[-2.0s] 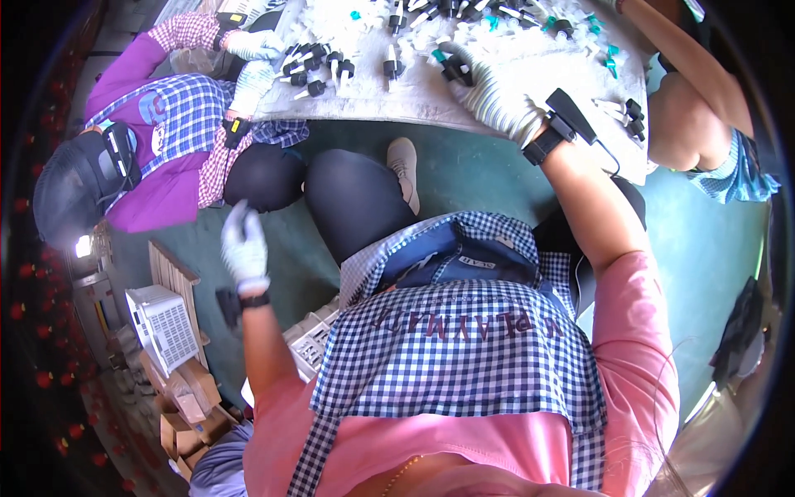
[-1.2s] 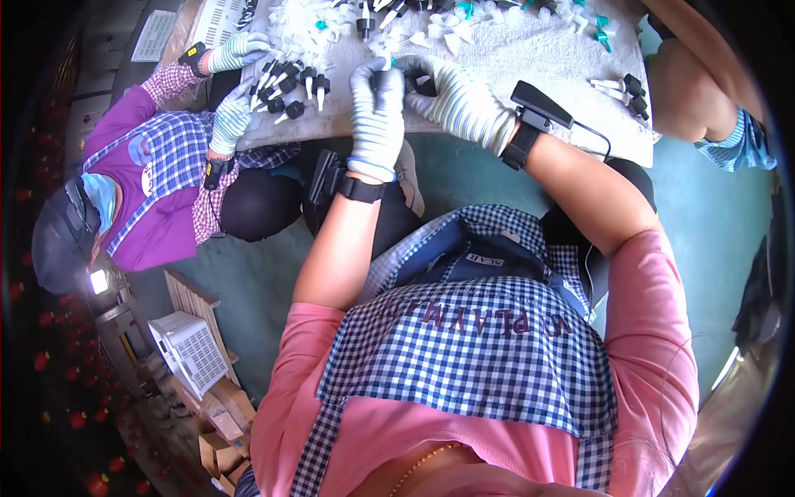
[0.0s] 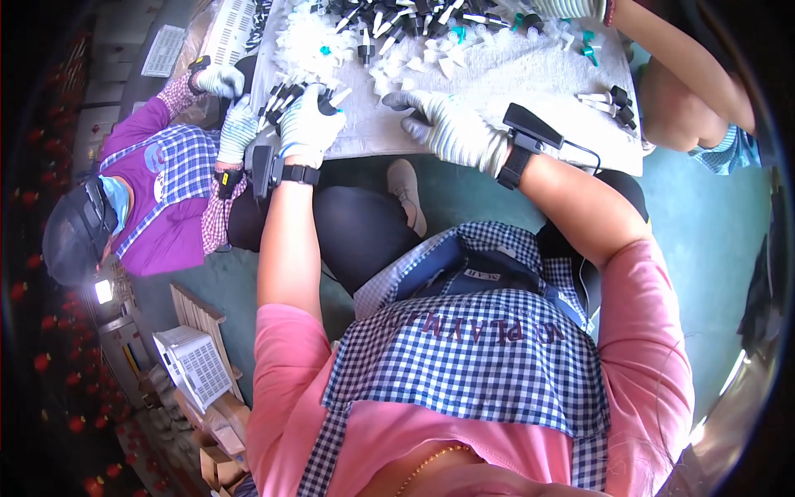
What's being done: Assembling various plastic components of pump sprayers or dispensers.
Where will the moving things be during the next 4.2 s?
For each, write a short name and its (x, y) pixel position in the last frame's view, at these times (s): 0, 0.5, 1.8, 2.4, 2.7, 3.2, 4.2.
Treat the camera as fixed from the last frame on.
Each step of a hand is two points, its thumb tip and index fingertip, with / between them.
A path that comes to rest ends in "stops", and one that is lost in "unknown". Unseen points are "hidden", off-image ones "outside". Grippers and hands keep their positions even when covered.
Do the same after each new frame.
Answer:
black pump with teal nozzle: (327, 107) (223, 365) hidden hidden hidden hidden hidden
bunch of black and white pumps: (278, 104) (278, 104) (289, 98) (284, 98) (290, 90) (207, 328) hidden
left hand: (339, 115)/(323, 93) (230, 353)/(222, 349) (310, 125)/(303, 87) (315, 116)/(314, 87) (307, 102)/(306, 78) (216, 322)/(201, 314) (274, 206)/(267, 192)
right hand: (408, 122)/(389, 104) (413, 118)/(397, 99) (416, 123)/(403, 102) (417, 122)/(403, 102) (416, 124)/(401, 107) (420, 121)/(405, 100) (421, 124)/(400, 108)

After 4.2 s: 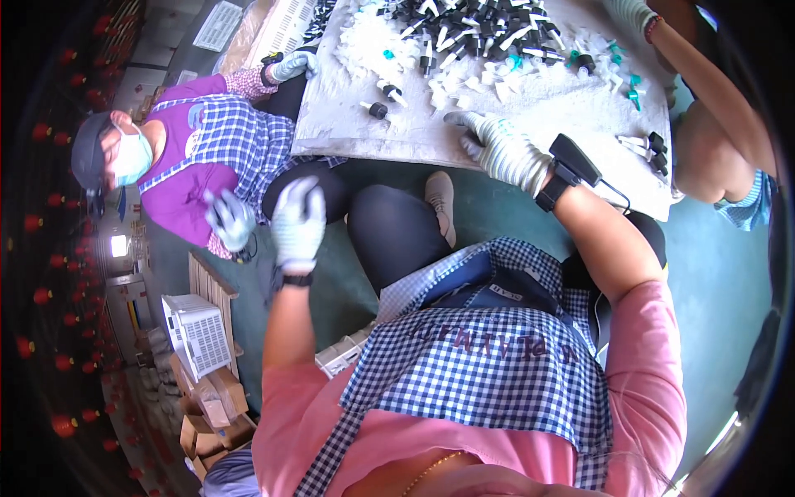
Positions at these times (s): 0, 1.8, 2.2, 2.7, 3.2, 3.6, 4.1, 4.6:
black pump body with white stem: hidden hidden hidden (536, 62) (554, 82) (552, 54) (536, 55) (514, 58)
left hand: (315, 194)/(310, 179) (353, 161)/(352, 145) (505, 61)/(514, 35) (514, 69)/(525, 56) (519, 77)/(517, 57) (515, 94)/(517, 76) (503, 103)/(506, 78) (508, 63)/(507, 53)
right hand: (469, 139)/(451, 120) (466, 144)/(450, 126) (479, 143)/(480, 133) (529, 89)/(537, 85) (547, 55)/(553, 49) (539, 59)/(545, 43) (524, 62)/(530, 52) (518, 54)/(511, 56)

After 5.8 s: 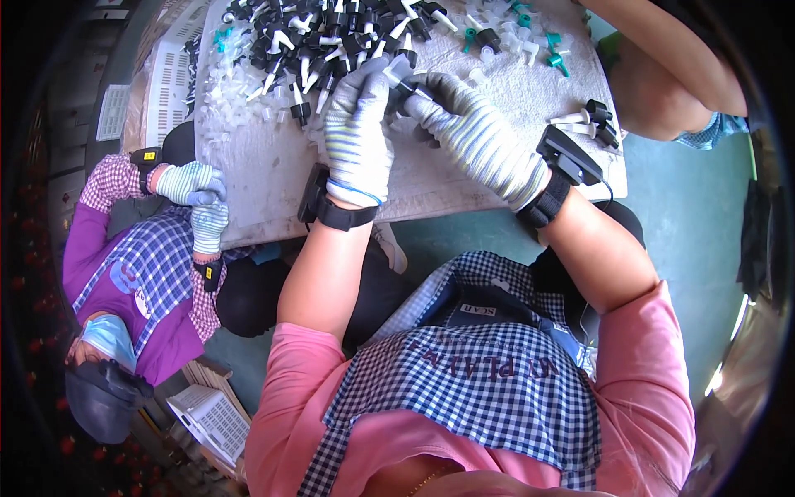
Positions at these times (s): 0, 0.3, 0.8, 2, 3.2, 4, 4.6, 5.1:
black pump body with white stem: (406, 89) (419, 102) hidden hidden hidden hidden hidden hidden
clear plastic nozzle: (396, 71) (407, 85) hidden hidden hidden hidden hidden hidden
black pump body with white stem: (406, 56) (406, 56) (406, 56) (406, 56) (399, 72) (428, 68) (438, 70) (419, 78)
left hand: (374, 78)/(382, 62) (385, 78)/(401, 71) (420, 136)/(406, 106) (429, 109)/(421, 105) (409, 80)/(392, 51) (420, 99)/(402, 55) (414, 104)/(419, 84) (393, 80)/(390, 64)
right hand: (408, 108)/(404, 94) (418, 115)/(413, 93) (394, 190)/(386, 160) (409, 177)/(401, 158) (436, 97)/(418, 66) (431, 83)/(432, 57) (445, 69)/(437, 53) (429, 85)/(426, 69)

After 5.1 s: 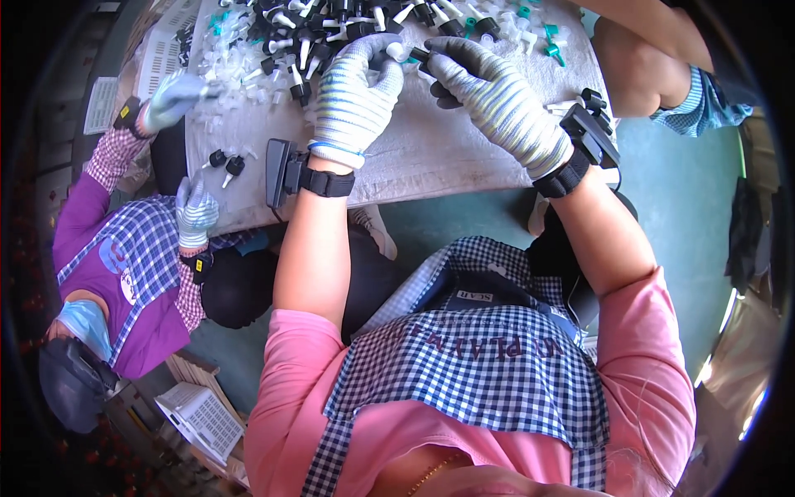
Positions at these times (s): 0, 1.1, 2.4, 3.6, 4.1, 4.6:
black pump body with white stem: (425, 57) (388, 137) (412, 134) (430, 90) (421, 102) (420, 101)
clear plastic nozzle: (396, 51) hidden (391, 124) hidden hidden hidden
black pump with clear nozzle: hidden hidden hidden (457, 63) (465, 78) (465, 78)
left hand: (396, 62)/(395, 47) (374, 71)/(380, 52) (380, 73)/(373, 60) (404, 121)/(402, 99) (405, 85)/(402, 61) (384, 76)/(383, 62)
right hand: (434, 64)/(429, 52) (386, 159)/(375, 128) (409, 145)/(396, 116) (441, 73)/(424, 81) (435, 86)/(414, 98) (412, 119)/(411, 125)

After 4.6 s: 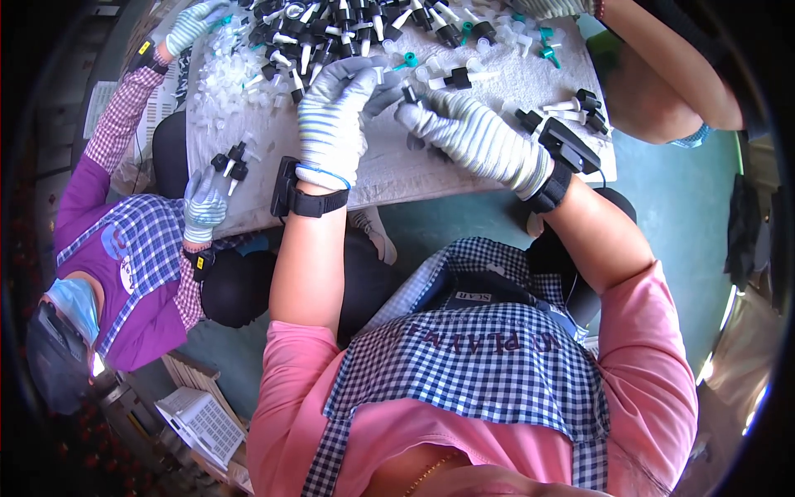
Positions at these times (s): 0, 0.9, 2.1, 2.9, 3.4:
black pump body with white stem: (411, 97) (411, 116) hidden hidden hidden
black pump body with white stem: hidden hidden hidden (317, 73) (339, 56)
left hand: (377, 75)/(376, 62) (357, 70)/(379, 61) (459, 99)/(434, 98) (339, 82)/(323, 73) (344, 68)/(334, 58)
right hand: (403, 114)/(405, 122) (396, 138)/(400, 114) (407, 160)/(401, 143) (429, 131)/(431, 106) (419, 98)/(419, 96)

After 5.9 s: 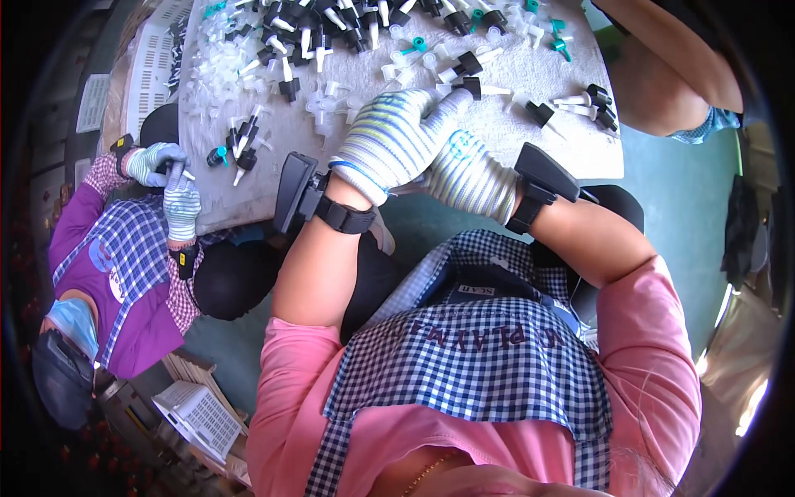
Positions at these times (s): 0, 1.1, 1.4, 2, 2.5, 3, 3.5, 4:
black pump body with white stem: (471, 87) (473, 63) stops
black pump body with white stem: hidden hidden (354, 43) (457, 62) (410, 123) (415, 80) (413, 74) (420, 78)
clear plastic nozzle: hidden hidden hidden hidden (355, 100) (372, 78) (380, 74) (386, 82)
left hand: (436, 128)/(450, 93) (369, 51)/(357, 25) (367, 53)/(352, 33) (386, 78)/(383, 46) (356, 106)/(355, 93) (374, 89)/(374, 73) (382, 88)/(385, 70) (385, 94)/(386, 74)
right hand: (406, 176)/(402, 153) (418, 124)/(413, 98) (437, 121)/(432, 96) (419, 69)/(417, 83) (389, 134)/(384, 129) (413, 92)/(398, 100) (430, 68)/(408, 69) (419, 88)/(415, 68)

